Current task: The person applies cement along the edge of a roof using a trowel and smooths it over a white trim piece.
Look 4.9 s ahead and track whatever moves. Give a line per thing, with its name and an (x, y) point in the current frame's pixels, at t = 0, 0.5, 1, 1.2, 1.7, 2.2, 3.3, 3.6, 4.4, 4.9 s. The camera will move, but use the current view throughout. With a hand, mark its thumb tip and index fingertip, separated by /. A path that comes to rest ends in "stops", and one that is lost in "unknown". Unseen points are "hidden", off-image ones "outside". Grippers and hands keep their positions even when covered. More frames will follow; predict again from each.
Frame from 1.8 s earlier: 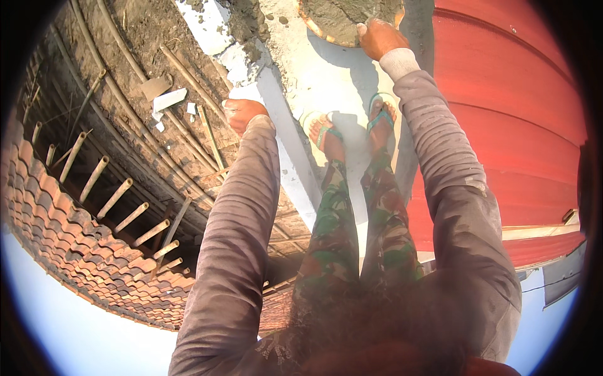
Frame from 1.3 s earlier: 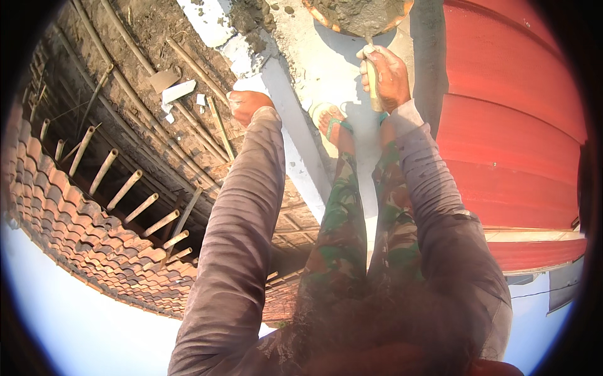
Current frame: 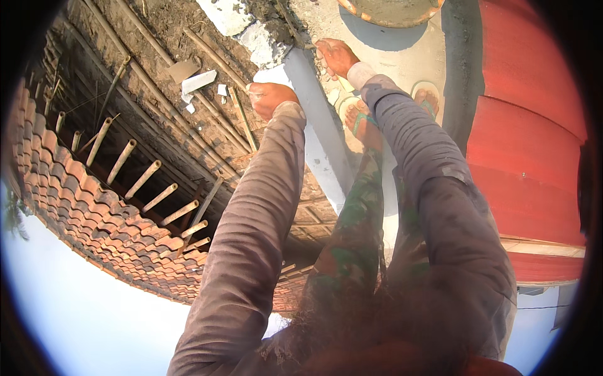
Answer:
steel trowel with pale wooden handle: (298, 38) (312, 37) (305, 43) (319, 54) (315, 41) (313, 44) (323, 37) (305, 11) (299, 41) outside
left hand: (249, 86)/(262, 89) (246, 84)/(261, 89) (240, 86)/(252, 89) (236, 85)/(251, 86) (244, 72)/(256, 77) (248, 73)/(264, 77) (250, 66)/(260, 70) (248, 68)/(261, 70) (255, 65)/(261, 72) (253, 70)/(260, 71)
right hand: (318, 44)/(318, 56) (329, 49)/(326, 59) (325, 46)/(326, 60) (331, 55)/(332, 70) (328, 58)/(330, 53) (323, 52)/(332, 49) (335, 50)/(344, 49) (319, 19)/(324, 29) (316, 54)/(324, 48) outside

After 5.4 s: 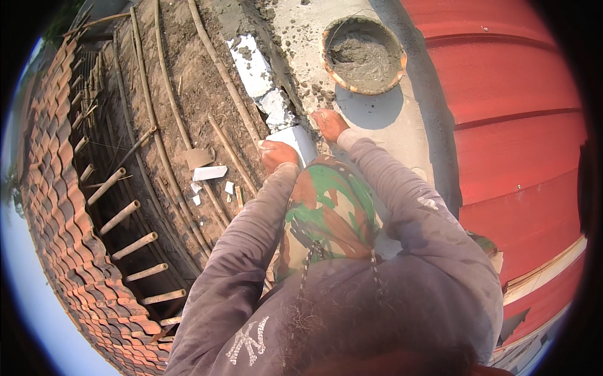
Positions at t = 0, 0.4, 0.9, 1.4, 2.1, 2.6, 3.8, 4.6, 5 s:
steel trowel with pale wooden handle: (300, 105) (372, 75) (362, 75) (348, 59) (289, 77) (315, 142) (378, 91) (324, 146) (319, 163)
right hand: (312, 114)/(316, 114) (377, 97)/(387, 92) (370, 84)/(378, 94) (341, 83)/(343, 81) (302, 75)/(295, 88) (335, 152)/(331, 155) (383, 107)/(376, 113) (339, 154)/(334, 165) (331, 169)/(331, 176)

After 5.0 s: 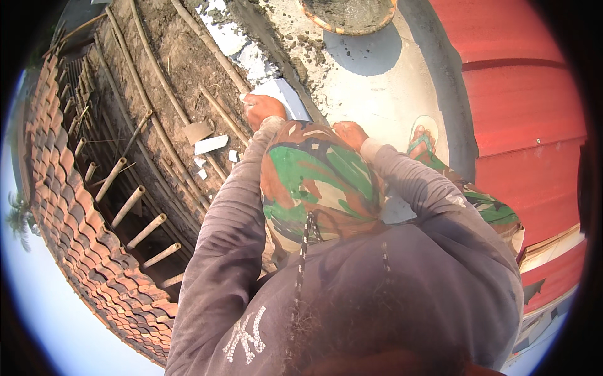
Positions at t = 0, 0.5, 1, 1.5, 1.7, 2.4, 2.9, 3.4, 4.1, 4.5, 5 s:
steel trowel with pale wooden handle: (318, 116) (311, 81) (310, 100) (309, 83) (289, 57) (298, 82) (361, 26) (350, 24) (303, 63) (314, 79) (294, 85)
right hand: (332, 121)/(333, 129) (323, 82)/(329, 95) (327, 104)/(327, 118) (320, 87)/(326, 101) (299, 58)/(304, 72) (309, 87)/(309, 102) (367, 50)/(376, 50) (359, 21)/(370, 32) (303, 87)/(314, 80) (336, 88)/(330, 103) (307, 93)/(310, 101)

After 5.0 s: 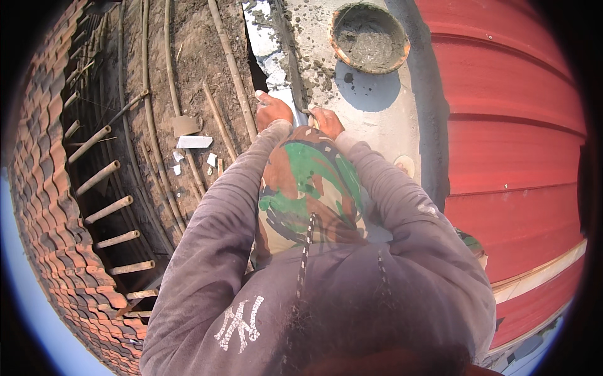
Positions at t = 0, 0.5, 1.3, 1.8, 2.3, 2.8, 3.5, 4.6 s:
steel trowel with pale wooden handle: (300, 102) (309, 101) (304, 106) (295, 68) (307, 120) (342, 108) (368, 58) (311, 119)
left hand: (258, 92)/(265, 108) (256, 91)/(266, 113) (251, 94)/(257, 116) (250, 96)/(257, 118) (252, 96)/(258, 113) (256, 93)/(265, 108) (256, 91)/(267, 109) (259, 93)/(265, 113)
right hand: (310, 111)/(310, 120) (320, 106)/(319, 122) (312, 109)/(313, 125) (298, 73)/(301, 91) (319, 130)/(317, 145) (349, 132)/(354, 130) (376, 61)/(380, 75) (322, 126)/(319, 139)

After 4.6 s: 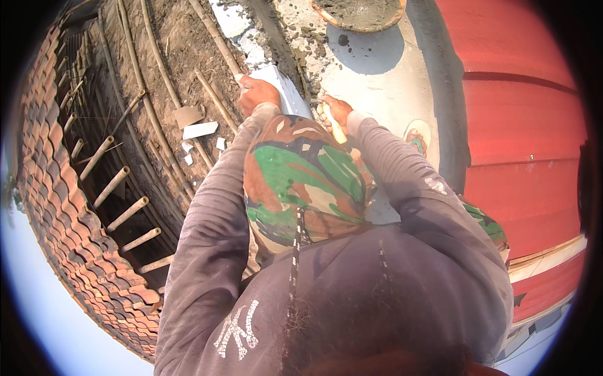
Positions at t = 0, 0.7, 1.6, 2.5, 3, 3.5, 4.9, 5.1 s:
steel trowel with pale wooden handle: (308, 92) (316, 51) (363, 5) (359, 7) outside outside (342, 7) (381, 5)
right hand: (321, 98)/(319, 112) (341, 69)/(339, 82) (377, 20)/(378, 30) (358, 20)/(347, 25) outside outside (359, 22)/(361, 28) (390, 17)/(397, 17)

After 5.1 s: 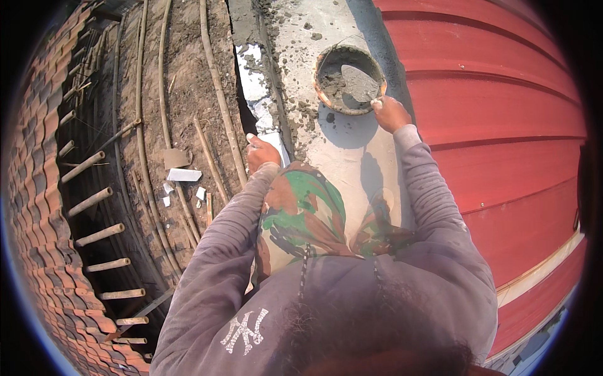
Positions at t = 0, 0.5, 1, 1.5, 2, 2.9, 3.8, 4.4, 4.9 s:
steel trowel with pale wooden handle: (366, 92) (355, 99) (336, 22) (276, 47) (267, 46) (358, 81) (335, 87) (273, 81) (275, 53)
right hand: (371, 103)/(376, 103) (363, 108)/(363, 115) (314, 44)/(322, 38) (285, 51)/(279, 59) (279, 47)/(276, 58) (369, 94)/(371, 90) (343, 103)/(338, 107) (275, 99)/(279, 94) (287, 52)/(294, 46)

